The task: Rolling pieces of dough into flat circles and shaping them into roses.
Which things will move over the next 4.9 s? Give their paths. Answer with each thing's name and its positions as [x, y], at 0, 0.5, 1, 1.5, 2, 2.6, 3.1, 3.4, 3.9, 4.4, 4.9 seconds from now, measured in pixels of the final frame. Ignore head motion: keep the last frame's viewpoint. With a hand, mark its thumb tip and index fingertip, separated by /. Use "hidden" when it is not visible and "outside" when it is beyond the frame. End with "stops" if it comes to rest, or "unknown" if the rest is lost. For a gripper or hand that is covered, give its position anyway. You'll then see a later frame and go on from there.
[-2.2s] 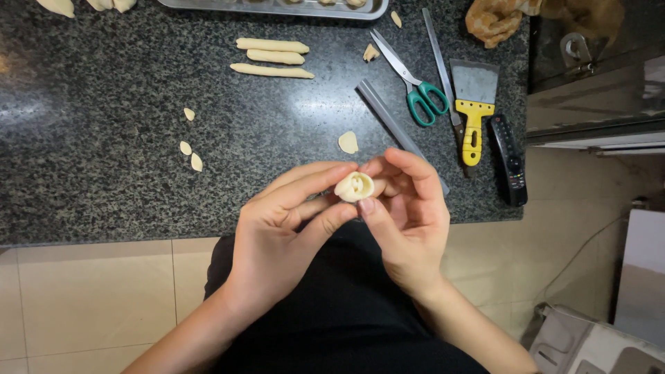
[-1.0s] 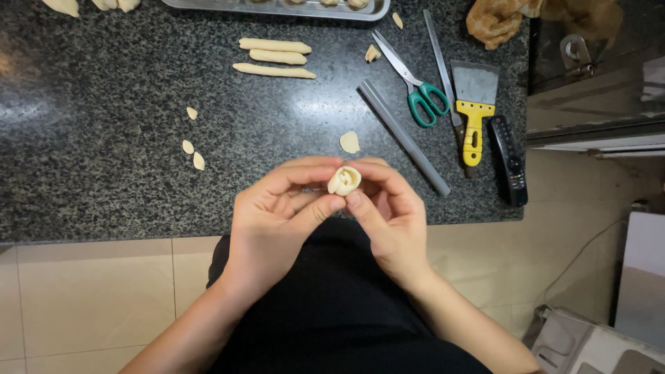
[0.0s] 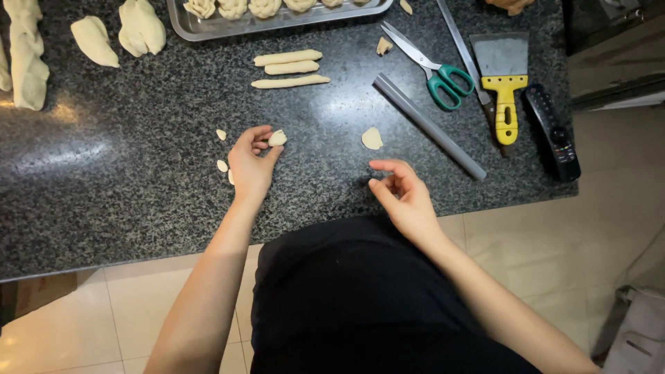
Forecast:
gray rolling pin: [429, 127] [429, 127] [429, 127] [423, 133] [395, 171] [347, 189] [347, 182] [346, 167] [345, 170] [344, 174] [345, 175]
small dough petal piece: [231, 177] [231, 177] [231, 177] [226, 178] [320, 186] [315, 182] stops
left hand: [281, 148]/[269, 129] [277, 145]/[262, 128] [234, 196]/[227, 190] [229, 176]/[219, 169] [314, 187]/[313, 183] [293, 172]/[282, 146] [297, 157]/[263, 128] [291, 136]/[259, 104] [292, 138]/[262, 106] [294, 151]/[266, 117] [299, 154]/[273, 119]
right hand: [371, 185]/[371, 167] [370, 186]/[370, 168] [406, 153]/[408, 139] [419, 139]/[428, 119] [396, 179]/[399, 164] [350, 197]/[341, 183] [334, 172]/[346, 137] [330, 148]/[345, 111] [330, 150]/[342, 113] [333, 160]/[340, 125] [331, 164]/[338, 129]

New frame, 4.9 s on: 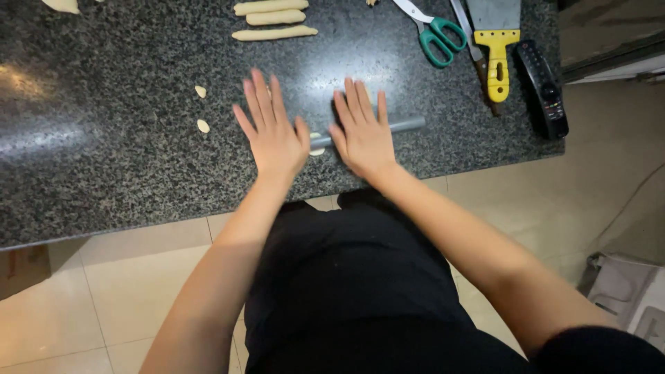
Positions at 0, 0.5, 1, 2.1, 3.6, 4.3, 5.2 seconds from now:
dough rose: [265, 100] [265, 100] [265, 100] [265, 100] [307, 95] [344, 93] [354, 90]
gray rolling pin: [348, 136] [396, 147] [424, 71] [426, 63] stops
small dough petal piece: [316, 144] [316, 144] [322, 146] [340, 140] [352, 103] [369, 79] [373, 82]
left hand: [298, 118]/[269, 78] [307, 147]/[305, 132] [319, 140]/[315, 136] [339, 147]/[340, 134] [311, 110]/[305, 93] [351, 115]/[337, 85] [361, 119]/[346, 78]
right hand: [332, 127]/[339, 90] [382, 159]/[382, 142] [403, 78]/[413, 56] [367, 115]/[342, 120] [372, 117]/[353, 95] [390, 119]/[376, 70] [401, 134]/[383, 73]

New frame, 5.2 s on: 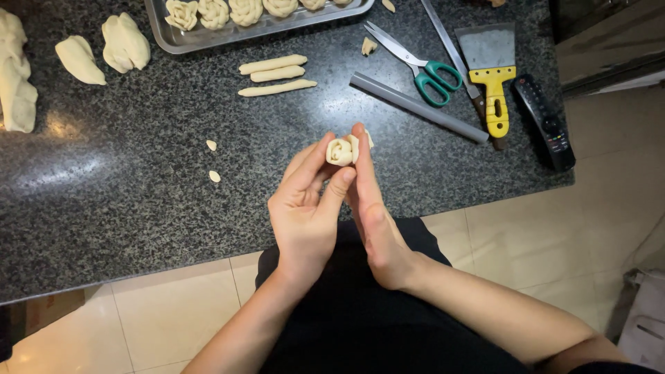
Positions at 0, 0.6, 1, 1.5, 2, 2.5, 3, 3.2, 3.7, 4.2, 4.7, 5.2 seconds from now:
dough rose: [339, 152] [342, 152] [338, 156] [347, 166] [343, 164] [345, 167] [342, 170] [339, 168] [334, 169] [300, 169] [262, 161] [257, 161]
left hand: [348, 176]/[332, 139] [347, 170]/[297, 126] [346, 171]/[281, 125] [355, 184]/[293, 128] [351, 184]/[298, 123] [352, 195]/[311, 127] [348, 193]/[309, 137] [343, 189]/[308, 137] [343, 191]/[304, 138] [311, 184]/[266, 140] [265, 170]/[240, 141] [266, 177]/[244, 147]
right hand: [377, 204]/[367, 133] [388, 212]/[368, 135] [370, 199]/[367, 143] [365, 182]/[371, 156] [360, 184]/[368, 164] [362, 183]/[368, 156] [352, 186]/[360, 156] [349, 188]/[358, 157] [350, 184]/[355, 161] [352, 181]/[354, 155] [368, 180]/[363, 168] [363, 179]/[357, 169]

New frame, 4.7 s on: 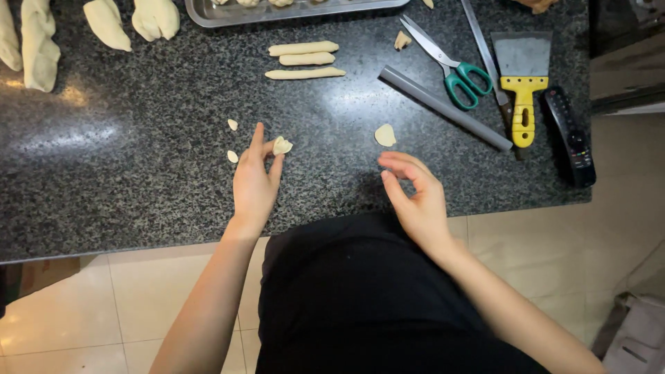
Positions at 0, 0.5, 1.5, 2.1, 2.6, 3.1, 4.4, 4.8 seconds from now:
gray rolling pin: [446, 108] [446, 108] [439, 137] [385, 187] [384, 184] [383, 183] [381, 171] [376, 193]
small dough petal piece: [232, 156] [232, 156] [326, 186] [351, 174] hidden hidden hidden [349, 190]
left hand: [281, 155]/[258, 124] [281, 162]/[261, 129] [318, 184]/[319, 180] [292, 163]/[294, 146] [348, 155]/[332, 117] [349, 156]/[333, 116] [340, 128]/[324, 95] [341, 196]/[343, 182]
right hand: [387, 174]/[383, 162] [382, 173]/[376, 163] [441, 147]/[448, 131] [390, 191]/[385, 174] [377, 177]/[386, 146] [376, 171]/[390, 136] [368, 152]/[392, 113] [369, 196]/[374, 176]

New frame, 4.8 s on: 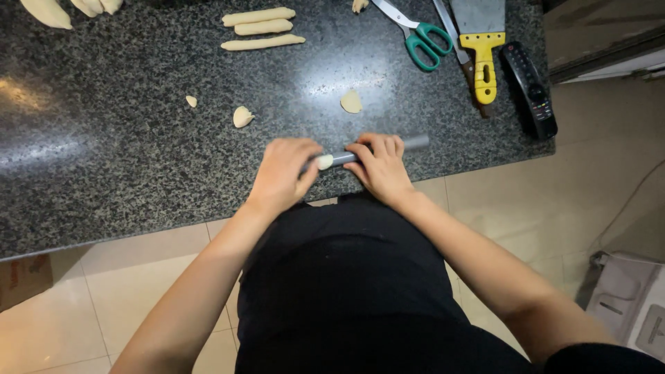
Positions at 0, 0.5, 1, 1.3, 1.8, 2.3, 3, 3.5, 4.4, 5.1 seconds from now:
dough rose: [242, 116] [242, 116] [242, 116] [242, 116] [242, 116] [242, 116] [242, 116] [242, 116] [264, 121] [348, 124]
gray rolling pin: [351, 156] [356, 162] [365, 165] [410, 98] [427, 63] stops
small dough petal piece: [325, 161] [325, 165] [294, 145] [280, 130] [330, 120] [344, 117] [351, 124] [341, 128] [363, 123] [362, 123]
left hand: [317, 165]/[318, 150] [320, 173]/[320, 165] [279, 142]/[289, 142] [259, 125]/[269, 123] [322, 122]/[321, 110] [331, 124]/[324, 106] [341, 128]/[329, 106] [335, 133]/[326, 115] [269, 128]/[259, 118] [353, 148]/[345, 114]
right hand: [346, 167]/[350, 146] [346, 174]/[345, 154] [358, 181]/[352, 163] [395, 110]/[403, 95] [363, 112]/[359, 109] [360, 118]/[353, 115] [374, 115]/[366, 110] [356, 123]/[342, 131] [378, 130]/[367, 119] [393, 133]/[366, 119]

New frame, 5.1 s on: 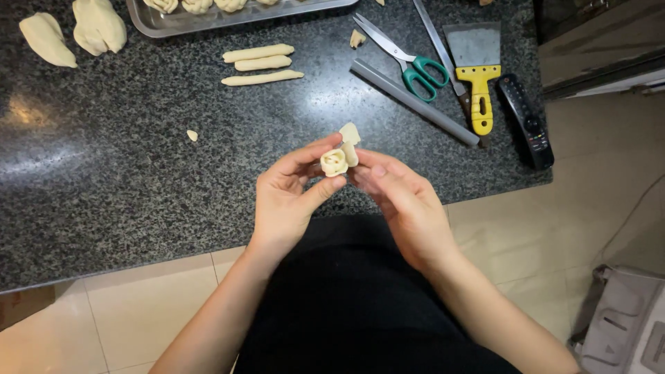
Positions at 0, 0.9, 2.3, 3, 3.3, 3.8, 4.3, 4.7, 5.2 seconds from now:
dough rose: [334, 162] [332, 162] [330, 160] [346, 162] [341, 162] [338, 162] [340, 168] [347, 178] [346, 177]
left hand: [340, 182]/[332, 149] [342, 184]/[329, 151] [341, 178]/[306, 130] [351, 188]/[334, 125] [343, 181]/[328, 125] [337, 175]/[332, 128] [349, 190]/[325, 127] [355, 195]/[323, 125] [353, 197]/[320, 125]
right hand: [379, 169]/[354, 153] [375, 176]/[350, 158] [377, 193]/[391, 149] [362, 182]/[371, 169] [355, 187]/[369, 173] [350, 192]/[367, 181] [365, 183]/[371, 172] [367, 186]/[371, 165] [379, 181]/[369, 168]

